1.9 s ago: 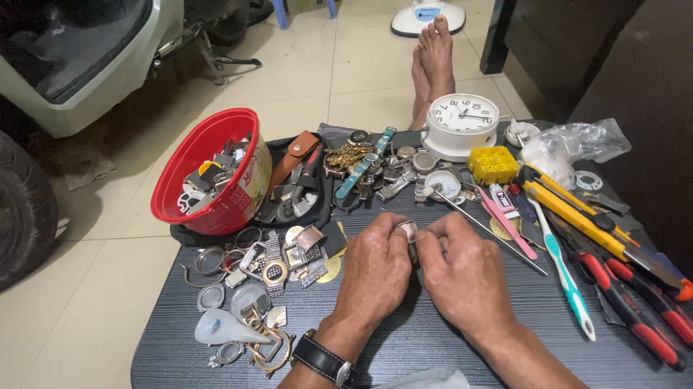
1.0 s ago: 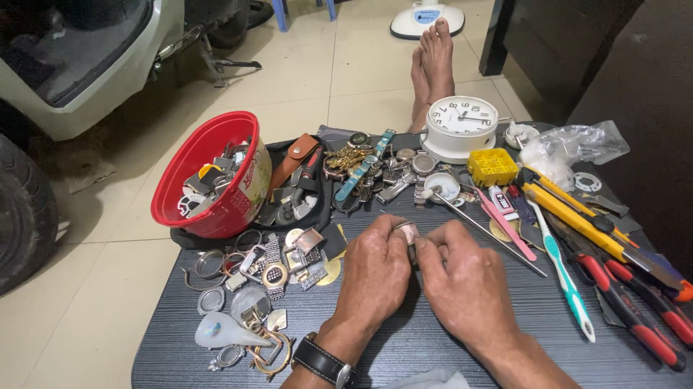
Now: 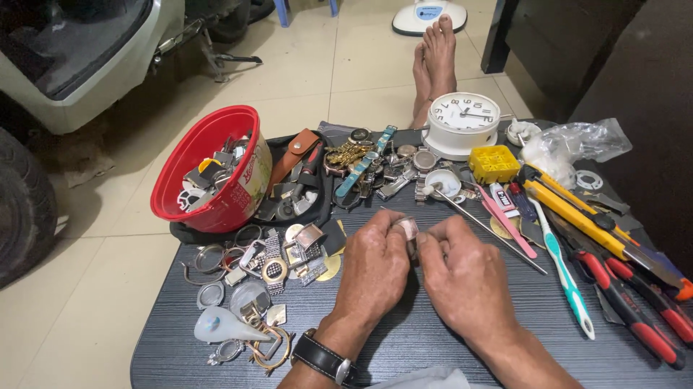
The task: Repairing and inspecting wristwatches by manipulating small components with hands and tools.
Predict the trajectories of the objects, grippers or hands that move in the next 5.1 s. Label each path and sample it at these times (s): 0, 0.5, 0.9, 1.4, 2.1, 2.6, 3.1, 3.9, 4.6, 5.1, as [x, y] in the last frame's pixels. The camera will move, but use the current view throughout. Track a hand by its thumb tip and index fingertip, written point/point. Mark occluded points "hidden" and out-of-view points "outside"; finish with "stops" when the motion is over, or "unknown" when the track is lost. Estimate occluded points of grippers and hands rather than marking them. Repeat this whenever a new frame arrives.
small square metal watch case: [407, 229] [408, 230] [409, 229] [408, 229] [408, 229] [408, 229] [408, 230] [407, 229] [408, 228] [418, 216]
left hand: [397, 231]/[408, 224] [400, 230]/[411, 226] [400, 232]/[410, 229] [399, 230]/[411, 228] [400, 228]/[410, 226] [399, 232]/[408, 225] [399, 231]/[409, 228] [397, 229]/[407, 224] [397, 230]/[407, 223] [417, 221]/[420, 216]
right hand: [424, 241]/[426, 252] [425, 240]/[429, 253] [425, 235]/[429, 246] [429, 233]/[430, 244] [423, 242]/[428, 254] [423, 238]/[426, 251] [424, 236]/[428, 249] [426, 235]/[426, 248] [424, 232]/[427, 244] [429, 218]/[430, 221]

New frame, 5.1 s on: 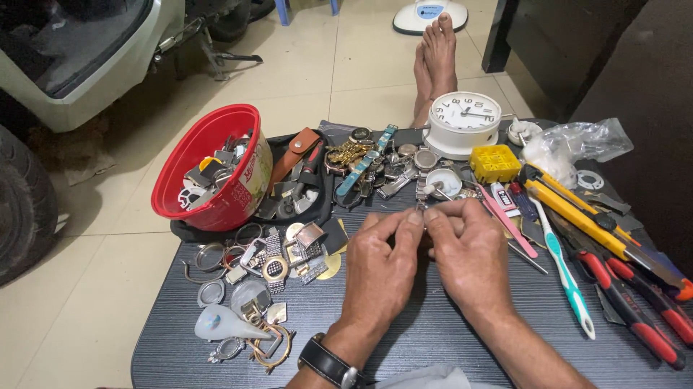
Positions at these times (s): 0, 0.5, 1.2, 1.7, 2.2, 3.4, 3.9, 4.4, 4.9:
small square metal watch case: [420, 215] [404, 222] [407, 222] stops
left hand: [418, 219]/[421, 214] [394, 221]/[396, 223] [402, 227]/[397, 218] [405, 228]/[398, 223] [407, 227]/[400, 226] stops
right hand: [431, 217]/[431, 220] [436, 231]/[438, 236] [426, 234]/[428, 242] [427, 236]/[429, 246] [423, 234]/[427, 248] [424, 234]/[429, 248] [426, 236]/[429, 249] [430, 235]/[431, 246] [431, 231]/[434, 240]

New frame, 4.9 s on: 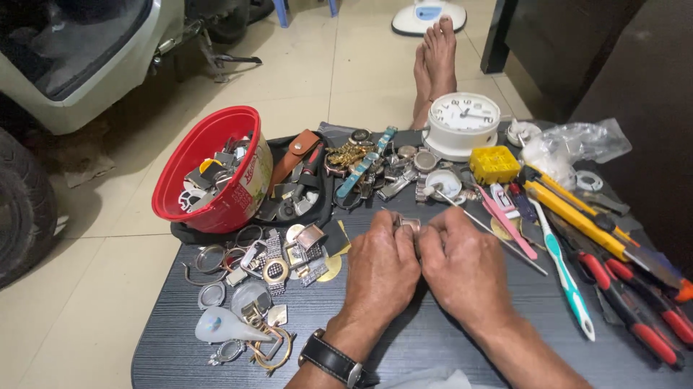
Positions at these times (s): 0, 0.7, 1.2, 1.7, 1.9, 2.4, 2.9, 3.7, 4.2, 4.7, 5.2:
left hand: [406, 231]/[400, 231] [407, 231]/[399, 229] [409, 232]/[400, 229] [407, 232]/[401, 227] [408, 230]/[400, 225] [411, 230]/[403, 232] [412, 230]/[401, 231] [399, 228]/[397, 215] [404, 231]/[404, 226] stops

